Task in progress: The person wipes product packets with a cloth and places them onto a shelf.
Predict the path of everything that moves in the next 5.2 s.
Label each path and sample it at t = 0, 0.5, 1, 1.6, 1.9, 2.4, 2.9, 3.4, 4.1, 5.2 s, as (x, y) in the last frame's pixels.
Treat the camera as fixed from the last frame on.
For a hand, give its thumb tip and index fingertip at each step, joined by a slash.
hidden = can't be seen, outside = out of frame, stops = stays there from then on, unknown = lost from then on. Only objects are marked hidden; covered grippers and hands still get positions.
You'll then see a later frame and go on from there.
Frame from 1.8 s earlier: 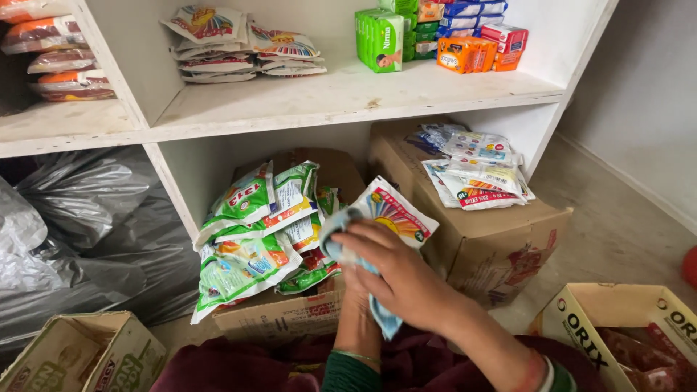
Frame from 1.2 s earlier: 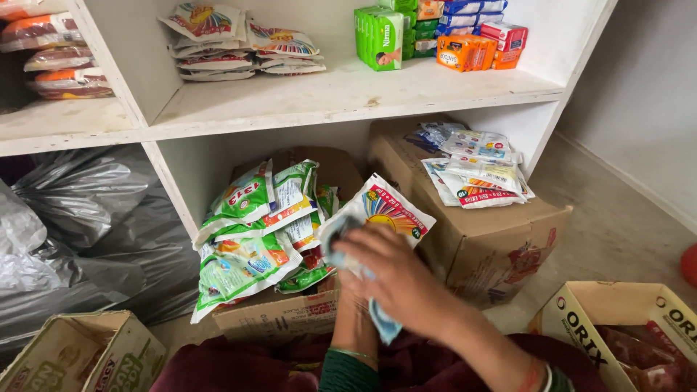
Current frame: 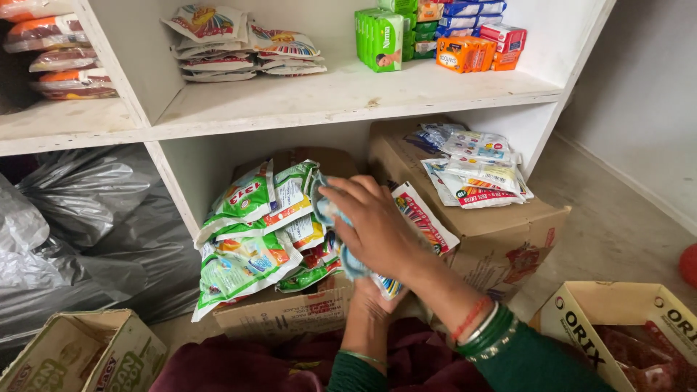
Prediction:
light blue cloth: (335, 223) (342, 244) (341, 240) (385, 244) (334, 234) (424, 224) (462, 279) (457, 186) (341, 55) (335, 48)
white detergent packet with sunburst logo: (401, 234) (398, 233) (394, 234) (368, 240) (397, 229) (382, 238) (373, 186) (375, 91) outside (277, 30)
left hand: (361, 234)/(395, 223) (347, 231)/(382, 216) (345, 228)/(380, 212) (333, 228)/(357, 213) (350, 233)/(371, 215) (342, 216)/(382, 193) (316, 158)/(358, 126) (310, 41)/(367, 14) outside (296, 28)/(291, 15)
right hand: (335, 221)/(325, 188) (343, 253)/(329, 220) (348, 249)/(333, 211) (385, 252)/(374, 217) (334, 239)/(319, 207) (423, 201)/(416, 179) (452, 190)/(427, 201) (443, 83)/(431, 98) outside outside/(355, 9)

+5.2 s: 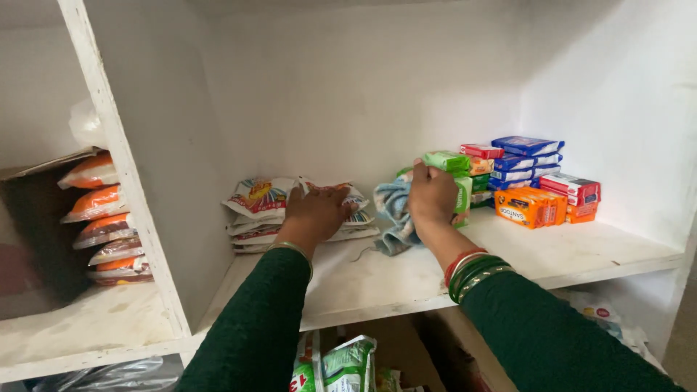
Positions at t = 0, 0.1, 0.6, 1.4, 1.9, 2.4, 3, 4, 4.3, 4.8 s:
light blue cloth: (394, 215) (393, 217) (389, 219) (408, 228) (624, 367) outside outside outside outside outside
white detergent packet with printed icons: outside outside outside outside outside (610, 350) outside outside outside outside
left hand: (355, 202)/(348, 187) (362, 205)/(349, 185) (376, 202)/(346, 187) (392, 164)/(376, 164) (558, 282)/(542, 252) (577, 308)/(570, 275) outside outside outside outside
right hand: (416, 160)/(412, 177) (413, 162)/(412, 181) (407, 168)/(406, 182) (419, 179)/(416, 191) (605, 331)/(611, 328) (608, 346)/(607, 333) outside outside/(444, 388) outside outside

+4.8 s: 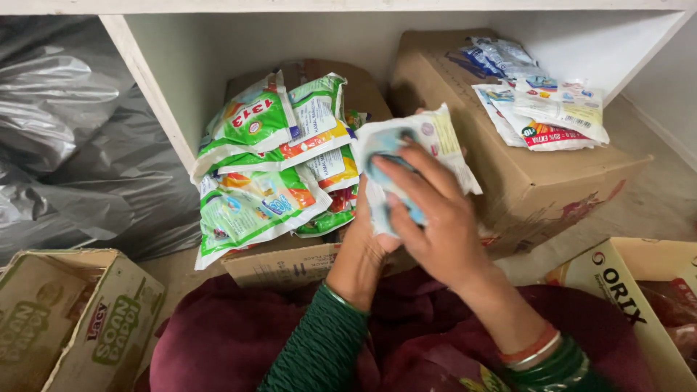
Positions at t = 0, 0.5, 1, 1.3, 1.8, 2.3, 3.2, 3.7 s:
light blue cloth: (392, 169) (379, 138) (432, 153) (412, 190) (395, 132) (390, 143) (479, 179) (521, 209)
white detergent packet with printed icons: (416, 166) (417, 169) (398, 168) (397, 165) (400, 166) (422, 172) (407, 174) (431, 164)
left hand: (377, 150)/(416, 146) (380, 152)/(423, 144) (373, 153)/(412, 134) (362, 147)/(403, 132) (374, 156)/(414, 138) (381, 159)/(416, 147) (371, 146)/(422, 129) (389, 144)/(437, 138)
right hand: (392, 197)/(385, 159) (388, 172)/(383, 130) (417, 178)/(423, 140) (405, 214)/(397, 179) (391, 162)/(387, 119) (394, 170)/(383, 127) (483, 144)/(477, 115) (487, 129)/(481, 130)

